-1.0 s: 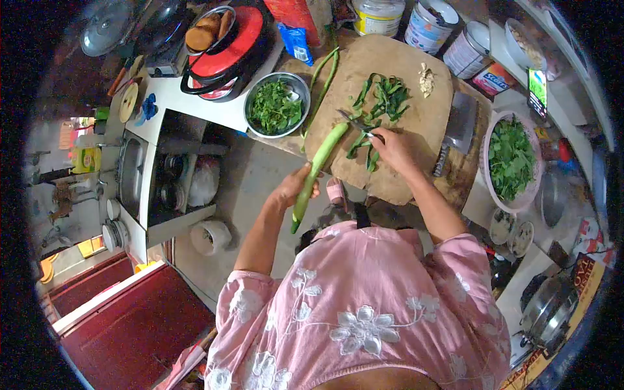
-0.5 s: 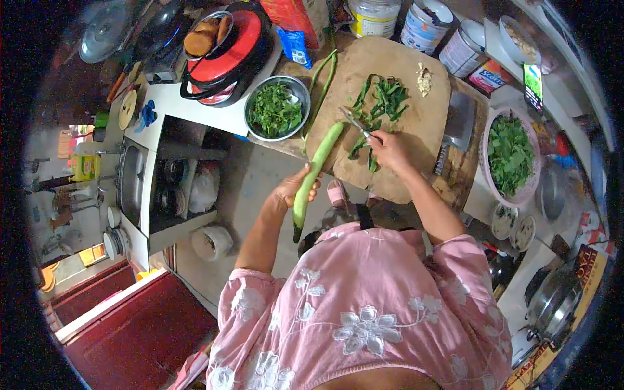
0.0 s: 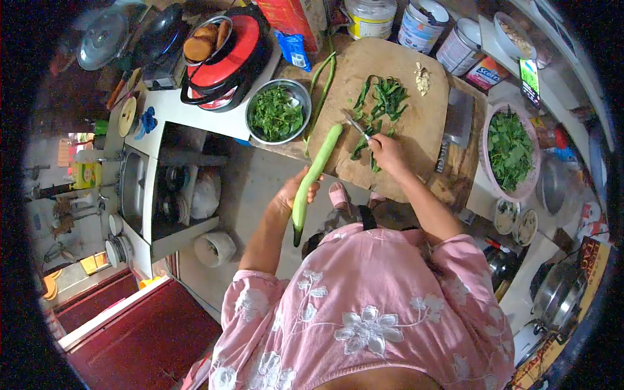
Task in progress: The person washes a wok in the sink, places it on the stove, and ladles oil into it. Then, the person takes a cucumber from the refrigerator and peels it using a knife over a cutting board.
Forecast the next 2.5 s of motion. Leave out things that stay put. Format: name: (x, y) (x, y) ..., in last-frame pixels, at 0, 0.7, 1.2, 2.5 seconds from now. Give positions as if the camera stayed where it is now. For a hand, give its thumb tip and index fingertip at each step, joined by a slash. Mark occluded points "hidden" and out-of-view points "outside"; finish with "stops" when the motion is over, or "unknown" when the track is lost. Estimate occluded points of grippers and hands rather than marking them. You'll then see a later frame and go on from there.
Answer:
peeled pale green cucumber: (312, 177) (312, 175) (278, 107) (288, 104)
small knife with dark handle: (363, 132) (350, 136) (361, 130) (396, 130)
left hand: (306, 165)/(321, 179) (305, 167)/(321, 179) (285, 116)/(274, 114) (373, 131)/(374, 132)
right hand: (370, 141)/(373, 139) (356, 146)/(359, 149) (372, 148)/(377, 140) (407, 152)/(411, 141)

